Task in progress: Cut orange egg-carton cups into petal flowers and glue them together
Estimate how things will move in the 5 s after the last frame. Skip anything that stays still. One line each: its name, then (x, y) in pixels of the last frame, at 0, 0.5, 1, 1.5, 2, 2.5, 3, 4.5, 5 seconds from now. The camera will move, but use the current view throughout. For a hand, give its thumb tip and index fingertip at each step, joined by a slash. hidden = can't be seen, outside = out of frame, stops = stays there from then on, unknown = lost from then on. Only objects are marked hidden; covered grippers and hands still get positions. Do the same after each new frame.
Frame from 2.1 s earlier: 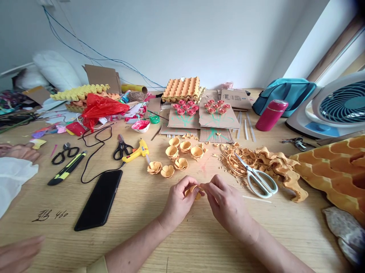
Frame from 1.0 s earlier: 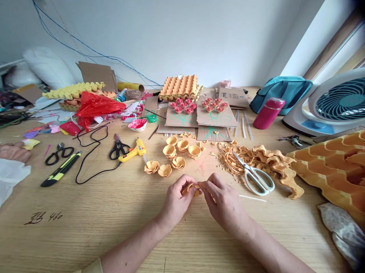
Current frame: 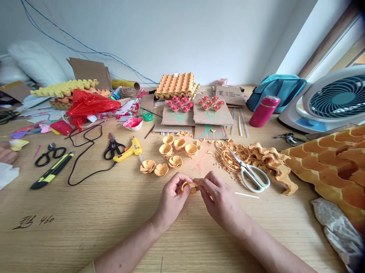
orange egg-carton flower: (190, 187) (190, 190) (184, 182) (185, 179) (188, 184) (189, 186) (188, 184) (189, 187) (189, 187)
thin wooden skewer: (238, 193) (239, 192) (239, 191) (250, 173) (249, 172) (254, 173) (252, 171) (242, 171) (242, 170)
left hand: (193, 185)/(192, 185) (197, 186)/(191, 188) (192, 184)/(190, 178) (190, 185)/(186, 172) (189, 191)/(188, 179) (187, 192)/(190, 180) (189, 187)/(187, 171) (131, 151)/(129, 147) (127, 155)/(127, 146)
right hand: (201, 186)/(194, 186) (202, 188)/(196, 190) (205, 184)/(202, 189) (221, 170)/(217, 173) (225, 170)/(221, 173) (227, 170)/(224, 171) (226, 169)/(224, 172) (219, 167)/(217, 167) (223, 170)/(220, 171)

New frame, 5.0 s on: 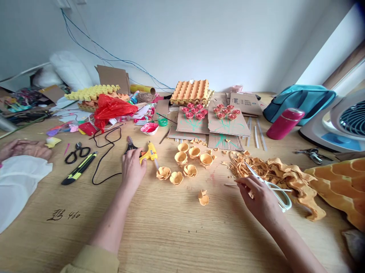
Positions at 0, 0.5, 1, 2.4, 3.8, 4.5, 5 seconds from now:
orange egg-carton flower: (204, 198) (204, 198) (204, 198) (202, 193) (212, 204) (216, 211) (217, 213)
yellow hot glue gun: (150, 152) (147, 149) (179, 166) (249, 188) (235, 193) stops
left hand: (145, 159)/(145, 150) (140, 158)/(141, 154) (169, 181)/(169, 173) (202, 198)/(207, 187) (210, 208)/(217, 198) (217, 212)/(214, 205) (216, 215)/(216, 208)
right hand: (240, 184)/(236, 185) (241, 185)/(237, 187) (220, 211)/(211, 209) (239, 202)/(232, 201) (220, 203)/(217, 199) (220, 202)/(222, 205) (221, 201)/(222, 203)

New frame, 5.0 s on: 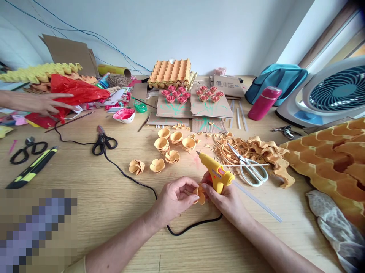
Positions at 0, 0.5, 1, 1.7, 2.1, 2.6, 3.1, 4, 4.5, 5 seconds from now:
orange egg-carton flower: (200, 195) (197, 188) (194, 184) (196, 187) stops
yellow hot glue gun: (217, 172) (219, 178) (213, 182) (210, 180) (210, 180) (210, 178) (208, 180) (204, 184) stops
left hand: (198, 198)/(198, 191) (196, 191)/(194, 184) (195, 186)/(190, 182) (194, 190)/(193, 186) (194, 191)/(194, 187) (193, 191)/(196, 188) (192, 190)/(196, 188) (192, 192)/(194, 193) stops
right hand: (202, 183)/(204, 185) (202, 189)/(203, 186) (200, 194)/(201, 187) (199, 196)/(199, 185) (200, 196)/(200, 186) (199, 191)/(200, 187) (199, 194)/(200, 189) (199, 196)/(200, 193) (198, 195)/(201, 195) (201, 198)/(202, 196)

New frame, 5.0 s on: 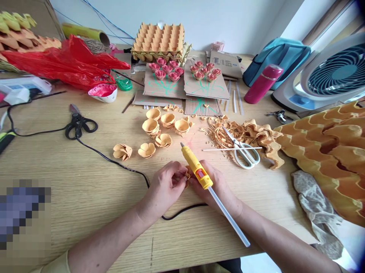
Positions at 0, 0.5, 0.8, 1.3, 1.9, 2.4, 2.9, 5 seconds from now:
orange egg-carton flower: (188, 174) (189, 174) (189, 174) (192, 169) (179, 161) (180, 161) (180, 161) (191, 173)
yellow hot glue gun: (197, 168) (199, 167) (200, 166) (209, 167) (208, 177) (205, 180) (205, 180) hidden
left hand: (184, 177)/(186, 178) (187, 180)/(188, 177) (186, 179)/(191, 176) (185, 176)/(190, 176) (176, 166)/(176, 169) (178, 169)/(179, 171) (177, 168)/(177, 170) (190, 179)/(189, 178)
right hand: (193, 182)/(195, 180) (191, 180)/(193, 176) (191, 178)/(192, 175) (197, 177)/(196, 175) (199, 187)/(201, 192) (198, 189)/(201, 194) (198, 188)/(204, 193) unknown

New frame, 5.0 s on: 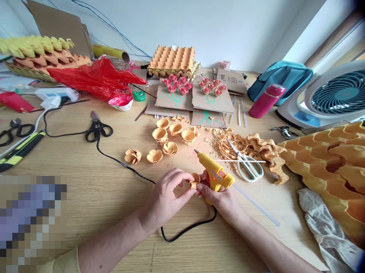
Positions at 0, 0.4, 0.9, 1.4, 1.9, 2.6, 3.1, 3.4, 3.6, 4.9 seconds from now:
left hand: (194, 186)/(194, 185) (193, 188)/(199, 184) (193, 186)/(199, 184) (192, 185)/(201, 184) (191, 186)/(197, 182) (192, 185)/(198, 183) (192, 185)/(199, 182) (192, 184)/(199, 181) (191, 183)/(197, 179) (189, 183)/(198, 175)

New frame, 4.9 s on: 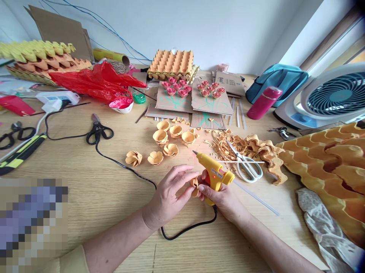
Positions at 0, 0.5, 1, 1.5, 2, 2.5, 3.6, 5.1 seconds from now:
orange egg-carton flower: (196, 187) (195, 184) (197, 185) (195, 183) (196, 184) (195, 183) (197, 181) (183, 184)
yellow hot glue gun: (215, 171) (215, 171) (216, 170) (217, 170) (217, 169) (217, 169) (217, 168) (212, 185)
left hand: (190, 185)/(199, 176) (190, 184)/(195, 184) (192, 185)/(198, 185) (190, 184)/(196, 183) (191, 184)/(197, 186) (190, 184)/(195, 182) (171, 166)/(175, 174) (186, 185)/(187, 185)
right hand: (200, 186)/(203, 181) (200, 185)/(203, 181) (201, 185)/(203, 181) (200, 185)/(203, 180) (200, 185)/(204, 179) (201, 184)/(204, 179) (201, 185)/(205, 179) (199, 194)/(195, 192)

